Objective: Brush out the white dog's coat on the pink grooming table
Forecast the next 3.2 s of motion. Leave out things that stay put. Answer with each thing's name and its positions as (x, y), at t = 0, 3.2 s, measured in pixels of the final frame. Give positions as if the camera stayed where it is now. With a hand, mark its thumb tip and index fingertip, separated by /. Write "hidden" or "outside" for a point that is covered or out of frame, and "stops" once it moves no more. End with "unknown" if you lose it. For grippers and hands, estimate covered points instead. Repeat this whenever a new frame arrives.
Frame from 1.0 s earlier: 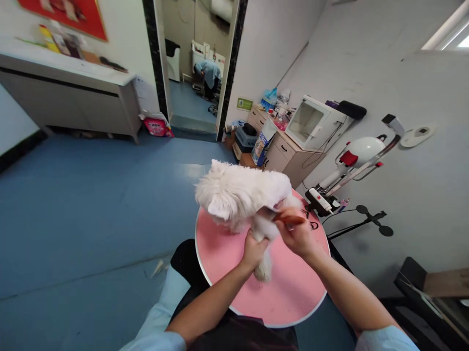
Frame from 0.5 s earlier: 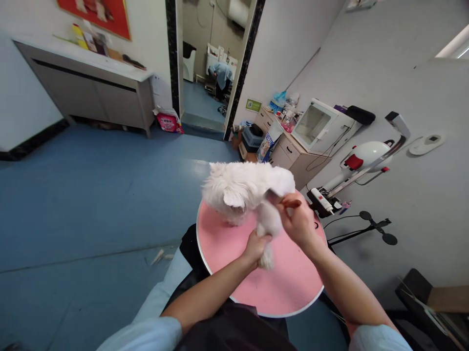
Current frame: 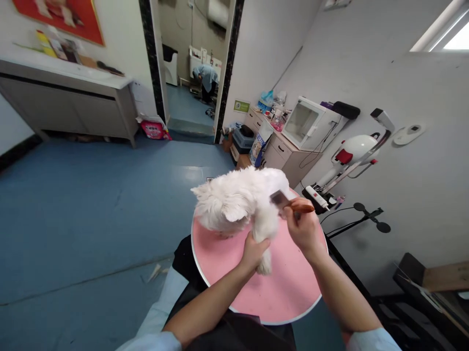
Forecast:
wooden-handled slicker brush: (289, 204) (280, 255)
fluffy white dog: (245, 199) (243, 178)
left hand: (272, 239)/(267, 229) (262, 190)/(264, 184)
right hand: (278, 211)/(280, 212) (283, 243)/(280, 236)

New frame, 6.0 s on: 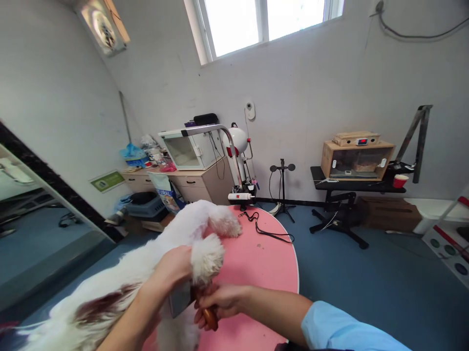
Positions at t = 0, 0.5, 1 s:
wooden-handled slicker brush: (195, 302) (191, 316) (191, 286)
right hand: (193, 299)/(194, 301) (188, 327)/(194, 333) (187, 303)/(194, 303)

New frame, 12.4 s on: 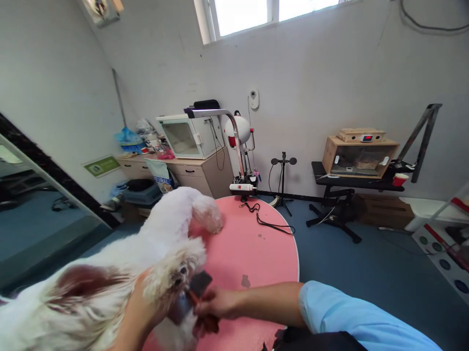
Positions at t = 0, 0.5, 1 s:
wooden-handled slicker brush: (195, 301) (192, 284) (231, 281)
right hand: (189, 316)/(194, 320) (185, 316)/(193, 315) (222, 281)/(224, 291)

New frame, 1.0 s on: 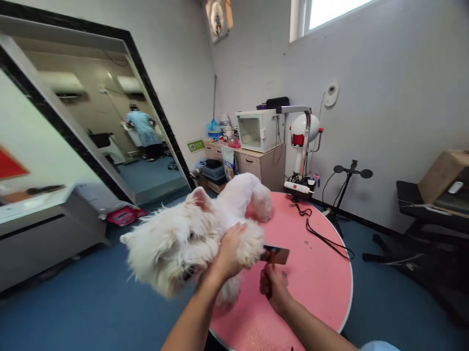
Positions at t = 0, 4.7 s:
wooden-handled slicker brush: (273, 263) (296, 250)
right hand: (266, 259)/(264, 268) (287, 257)/(288, 257)

